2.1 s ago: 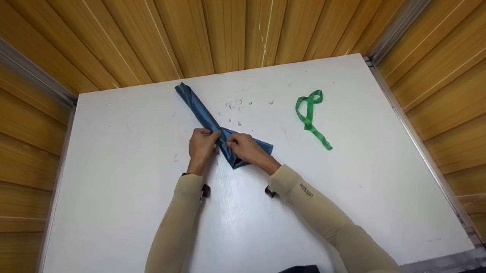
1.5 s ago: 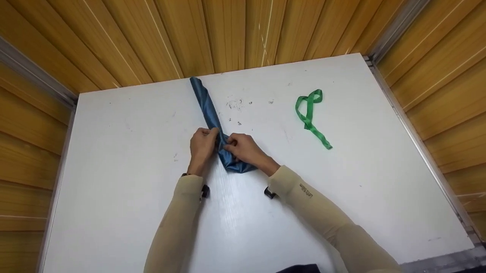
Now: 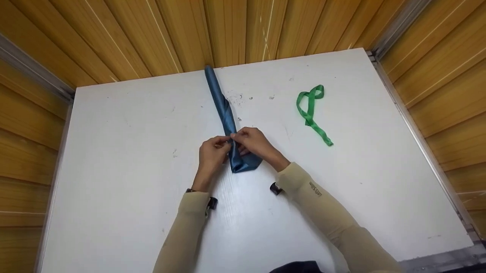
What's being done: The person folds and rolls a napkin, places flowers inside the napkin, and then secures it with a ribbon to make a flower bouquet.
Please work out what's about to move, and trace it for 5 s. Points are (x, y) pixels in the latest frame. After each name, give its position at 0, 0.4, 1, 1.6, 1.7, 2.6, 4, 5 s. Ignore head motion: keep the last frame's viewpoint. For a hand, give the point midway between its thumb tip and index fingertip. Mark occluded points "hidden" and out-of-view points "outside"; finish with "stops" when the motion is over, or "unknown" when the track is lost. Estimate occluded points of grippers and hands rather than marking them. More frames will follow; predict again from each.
blue satin napkin: (226, 118) (229, 118) (235, 119) (238, 118) (239, 118) (241, 118) (242, 114) (242, 113)
left hand: (235, 145) (234, 148) (238, 150) (243, 149) (244, 151) (245, 154) (248, 158) (265, 139)
right hand: (237, 141) (241, 143) (244, 143) (244, 144) (246, 146) (251, 132) (255, 128) (310, 119)

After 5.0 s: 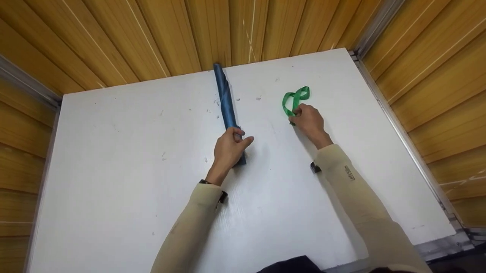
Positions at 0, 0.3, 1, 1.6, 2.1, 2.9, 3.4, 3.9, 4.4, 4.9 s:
green ribbon: (295, 103) (293, 103) (274, 113) (264, 127) (259, 135) (232, 143) (233, 149) (236, 160) (235, 167) (237, 172)
left hand: (252, 138) (256, 137) (261, 137) (263, 141) (262, 143) (213, 152) (194, 164) (193, 177) (193, 187) (193, 191)
right hand: (296, 118) (298, 118) (283, 130) (276, 142) (276, 129) (283, 135) (291, 138) (289, 150) (290, 152) (287, 161)

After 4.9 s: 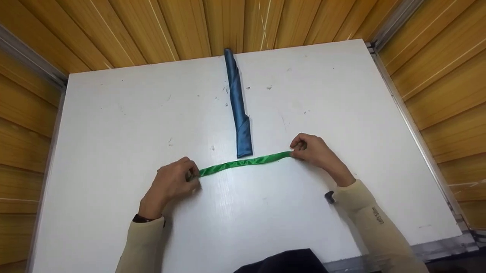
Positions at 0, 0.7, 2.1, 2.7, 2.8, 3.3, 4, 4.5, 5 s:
green ribbon: (245, 162) (244, 163) (241, 156) (235, 143) (235, 141) (235, 127) (231, 111) (230, 103) (230, 103)
left hand: (199, 179) (221, 171) (206, 153) (210, 145) (211, 144) (213, 132) (213, 118) (212, 111) (189, 116)
right hand: (296, 154) (276, 160) (271, 160) (277, 146) (277, 143) (279, 123) (277, 105) (275, 99) (296, 93)

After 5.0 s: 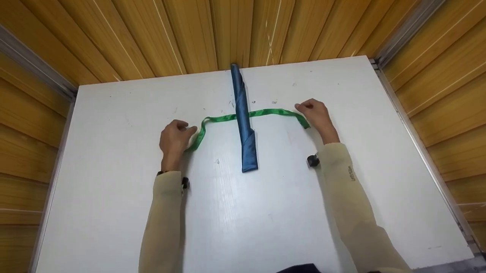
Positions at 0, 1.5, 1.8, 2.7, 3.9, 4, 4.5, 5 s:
left hand: (195, 129) (186, 137) (183, 134) (182, 137) (181, 136) (181, 136) (182, 134) (192, 128)
right hand: (301, 108) (314, 102) (303, 87) (234, 97) (209, 144) (209, 145) (223, 136) (247, 123)

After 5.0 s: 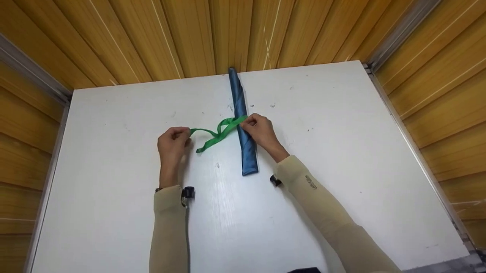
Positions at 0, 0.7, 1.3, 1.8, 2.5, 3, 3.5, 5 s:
green ribbon: (230, 124) (228, 124) (229, 127) (238, 119) (242, 119) (244, 122) stops
left hand: (192, 132) (214, 113) (235, 115) (230, 125) (236, 128) (237, 123) (240, 126) (239, 127)
right hand: (247, 126) (237, 119) (237, 116) (249, 106) (258, 116) (262, 130) (262, 131) (253, 127)

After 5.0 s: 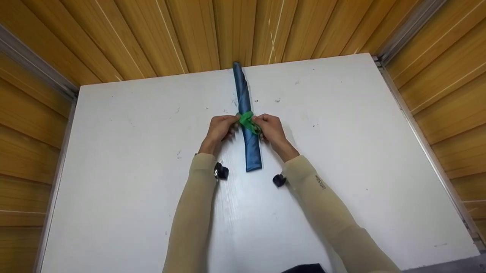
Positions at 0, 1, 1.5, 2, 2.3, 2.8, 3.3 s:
right hand: (257, 123) (256, 120) (256, 123) (255, 122) (258, 112) (250, 115) (267, 103)

